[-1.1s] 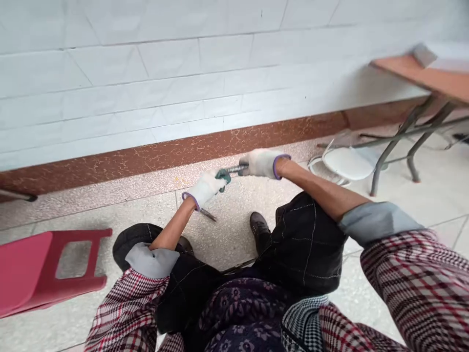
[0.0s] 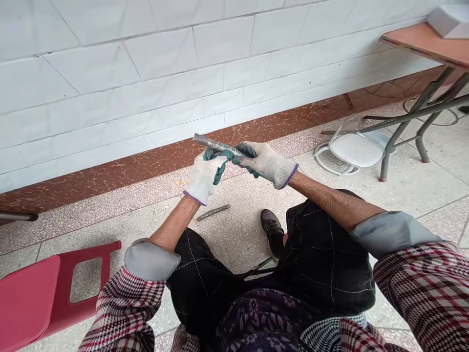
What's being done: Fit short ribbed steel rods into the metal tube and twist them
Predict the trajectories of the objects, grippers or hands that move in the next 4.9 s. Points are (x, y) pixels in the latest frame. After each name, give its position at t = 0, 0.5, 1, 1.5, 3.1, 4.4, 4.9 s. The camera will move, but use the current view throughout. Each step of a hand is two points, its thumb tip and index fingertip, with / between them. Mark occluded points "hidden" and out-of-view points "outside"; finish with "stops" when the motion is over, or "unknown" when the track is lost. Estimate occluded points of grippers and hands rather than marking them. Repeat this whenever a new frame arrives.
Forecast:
wire-wrapped metal tube: (229, 151) (241, 155) (253, 160) (259, 192) (257, 169) (246, 171) (235, 158)
short ribbed steel rod: (213, 212) (219, 223) (226, 220) (234, 223) (227, 229) hidden (232, 236)
left hand: (228, 154)/(225, 155) (228, 168)/(229, 169) (244, 180)/(246, 179) (240, 181)/(244, 178) (243, 186)/(246, 185) unknown
right hand: (231, 162)/(236, 162) (244, 162)/(246, 167) (255, 170)/(257, 168) (263, 191)/(263, 188) (255, 176)/(257, 173) (246, 177)/(247, 184) (244, 166)/(244, 166)

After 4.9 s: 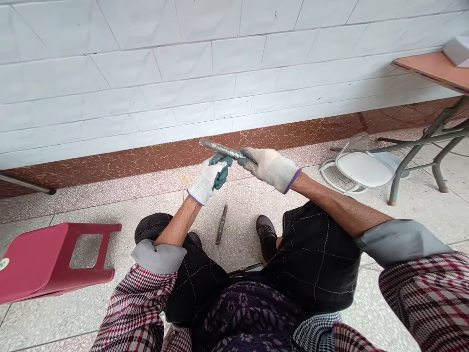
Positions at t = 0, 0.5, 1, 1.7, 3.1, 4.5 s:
wire-wrapped metal tube: (234, 154) (233, 151) (242, 147) (253, 141) hidden (247, 167)
short ribbed steel rod: (221, 224) (222, 223) (229, 221) (232, 222) (226, 212) (225, 209)
left hand: (231, 161)/(228, 164) (231, 160)/(227, 162) (234, 181)/(235, 179) (237, 171)/(240, 170) (232, 182)/(234, 179) (234, 176)/(236, 178)

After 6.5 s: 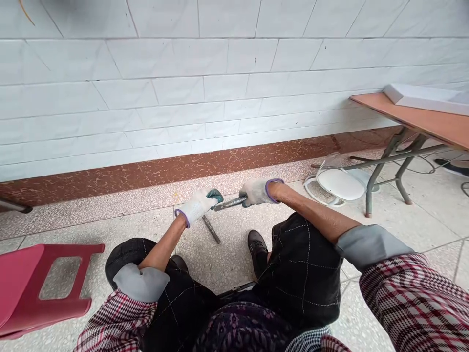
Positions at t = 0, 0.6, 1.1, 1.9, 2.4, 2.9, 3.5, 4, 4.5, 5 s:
wire-wrapped metal tube: (237, 201) (226, 174) (224, 190) (217, 177) (229, 165) (239, 192) (232, 205) (226, 159) (228, 205) (224, 163)
short ribbed steel rod: (211, 229) (207, 234) (205, 235) (205, 237) (198, 243) (203, 240) (205, 237) (201, 233) (201, 236) (198, 237)
left hand: (220, 203)/(222, 201) (221, 190)/(224, 190) (219, 196)/(217, 199) (214, 185)/(214, 188) (220, 197)/(226, 198) (224, 205)/(229, 206) (209, 199)/(214, 196) (214, 183)/(217, 181) (202, 194)/(208, 192) (210, 186)/(214, 182)
right hand: (231, 191)/(231, 191) (229, 182)/(231, 180) (228, 197)/(228, 204) (224, 186)/(224, 184) (232, 177)/(232, 175) (244, 198)/(244, 194) (232, 200)/(236, 199) (229, 168)/(231, 167) (234, 207)/(233, 202) (227, 176)/(227, 174)

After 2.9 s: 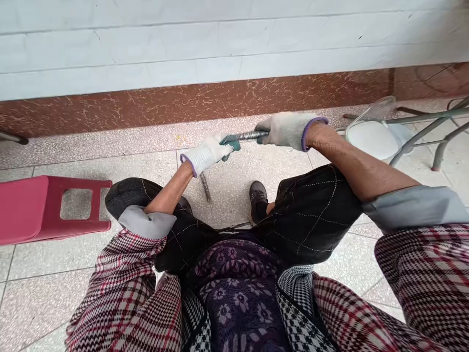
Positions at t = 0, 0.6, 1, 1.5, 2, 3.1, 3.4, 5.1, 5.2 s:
wire-wrapped metal tube: (252, 135) (241, 150) (241, 87) (237, 150) (240, 89) (238, 120) (237, 125) (243, 127) (244, 116)
short ribbed steel rod: (205, 185) (208, 182) (203, 178) (203, 180) (200, 181) (201, 176) (202, 175) (198, 174) (198, 172)
left hand: (232, 149)/(237, 151) (215, 141)/(220, 137) (221, 120)/(226, 118) (206, 134)/(214, 131) (217, 123)/(222, 120) (209, 126)/(215, 123) (214, 132)/(221, 130) (221, 136)/(225, 132) (223, 131)/(226, 128)
right hand: (256, 144)/(258, 138) (243, 144)/(246, 143) (244, 102)/(245, 101) (245, 152)/(244, 147) (242, 109)/(241, 107) unknown

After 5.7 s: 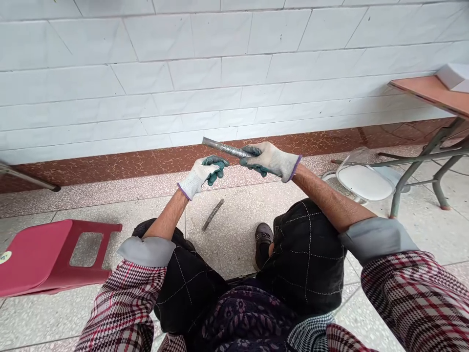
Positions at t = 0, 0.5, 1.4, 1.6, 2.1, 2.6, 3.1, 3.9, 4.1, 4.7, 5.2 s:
wire-wrapped metal tube: (236, 152) (237, 175) (217, 168) (214, 170) (205, 167) (217, 178) (216, 203) (219, 197) (214, 179) (219, 195) (201, 176)
short ribbed steel rod: (213, 214) (216, 211) (216, 216) (218, 215) (222, 217) (227, 217) stops
left hand: (221, 167)/(226, 166) (223, 176)/(225, 174) (212, 161)/(213, 161) (218, 164)/(220, 166) (212, 178)/(213, 172) (217, 187)/(216, 184) (209, 206)/(216, 207) (215, 200)/(219, 201) (218, 186)/(219, 182) (215, 195)/(219, 195) (200, 179)/(201, 177)
right hand: (239, 163)/(238, 162) (243, 185)/(240, 182) (225, 171)/(220, 175) (230, 156)/(222, 153) (227, 179)/(224, 182) unknown

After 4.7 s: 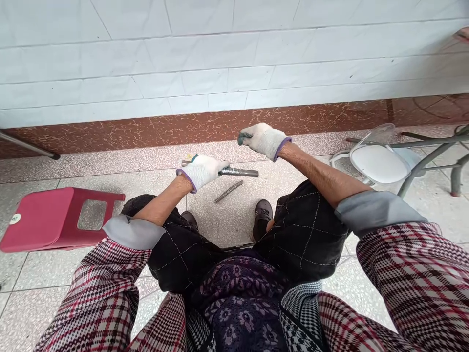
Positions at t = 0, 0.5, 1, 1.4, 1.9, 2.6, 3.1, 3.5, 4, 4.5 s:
wire-wrapped metal tube: (221, 170) (202, 149) (214, 149) (200, 155) (213, 148) (218, 158) (205, 160) (216, 154) (212, 162) (207, 148)
short ribbed steel rod: (229, 191) (229, 191) (230, 191) (230, 191) (230, 186) (229, 192) (224, 180) (230, 183) (227, 195) (226, 179)
left hand: (216, 170)/(221, 170) (200, 152)/(202, 150) (218, 153)/(218, 148) (199, 156)/(202, 156) (215, 153)/(214, 148) (218, 161)/(220, 157) (205, 162)/(209, 162) (217, 157)/(218, 152) (210, 163)/(213, 162) (208, 153)/(209, 150)
right hand: (242, 141)/(241, 145) (229, 163)/(230, 165) (237, 157)/(236, 160) (232, 158)/(229, 161) (237, 157)/(236, 160) (240, 148)/(238, 152) (236, 152)/(233, 155) (235, 156)/(232, 158) (237, 152)/(234, 155) (229, 164)/(224, 167)

